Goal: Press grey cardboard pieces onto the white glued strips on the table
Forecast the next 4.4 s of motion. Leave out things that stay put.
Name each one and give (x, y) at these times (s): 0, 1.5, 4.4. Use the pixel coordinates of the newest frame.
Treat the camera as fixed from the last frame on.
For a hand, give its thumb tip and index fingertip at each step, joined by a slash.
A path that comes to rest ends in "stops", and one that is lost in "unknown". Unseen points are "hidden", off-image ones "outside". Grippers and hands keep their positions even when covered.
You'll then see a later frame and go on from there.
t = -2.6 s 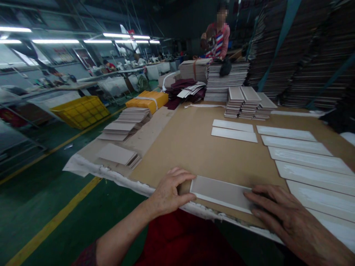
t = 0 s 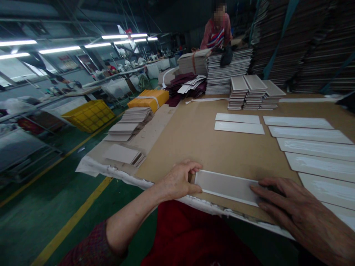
grey cardboard piece: (229, 187) (227, 186) (271, 87)
left hand: (199, 191)/(202, 170) (203, 190)/(203, 192) unknown
right hand: (264, 203)/(251, 191) (272, 204)/(253, 196) (274, 117)/(265, 110)

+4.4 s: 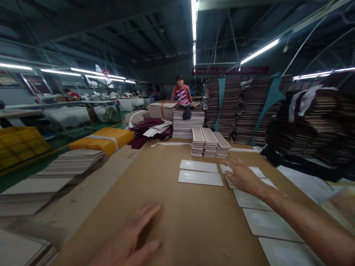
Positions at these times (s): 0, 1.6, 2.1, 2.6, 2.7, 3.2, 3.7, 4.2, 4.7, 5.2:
grey cardboard piece: (17, 250) (10, 262) outside outside outside (189, 256) (221, 252) outside outside outside
white glued strip: (200, 178) (200, 178) (200, 178) (200, 178) (200, 178) (200, 178) (205, 264) outside stops

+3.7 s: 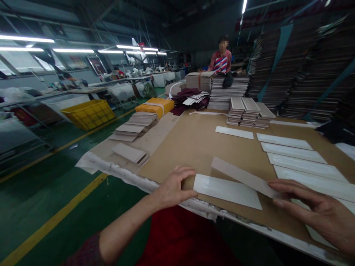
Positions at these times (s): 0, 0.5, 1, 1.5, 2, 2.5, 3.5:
grey cardboard piece: (245, 177) (231, 191) (227, 189) (227, 189) (225, 188) (223, 188) (220, 187)
white glued strip: (227, 191) (229, 193) (229, 193) (229, 193) (226, 192) (223, 191) (219, 191)
left hand: (197, 194)/(198, 175) (199, 197)/(200, 175) (200, 192)/(201, 176) (201, 191)/(202, 178) (199, 190)/(202, 179) (199, 189)/(202, 179) (205, 198)/(208, 182)
right hand: (275, 200)/(270, 187) (258, 205)/(251, 191) (253, 202)/(247, 189) (252, 202)/(247, 191) (253, 200)/(246, 190) (255, 201)/(246, 192) (240, 211)/(235, 192)

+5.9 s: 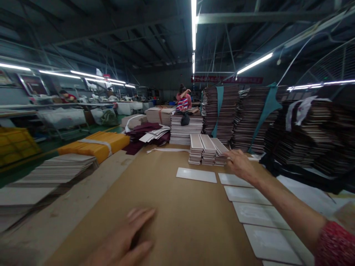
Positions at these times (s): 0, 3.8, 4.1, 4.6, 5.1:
grey cardboard piece: (220, 146) (220, 157) stops
white glued strip: (196, 175) outside outside outside outside
left hand: (143, 240)/(151, 212) outside outside outside outside

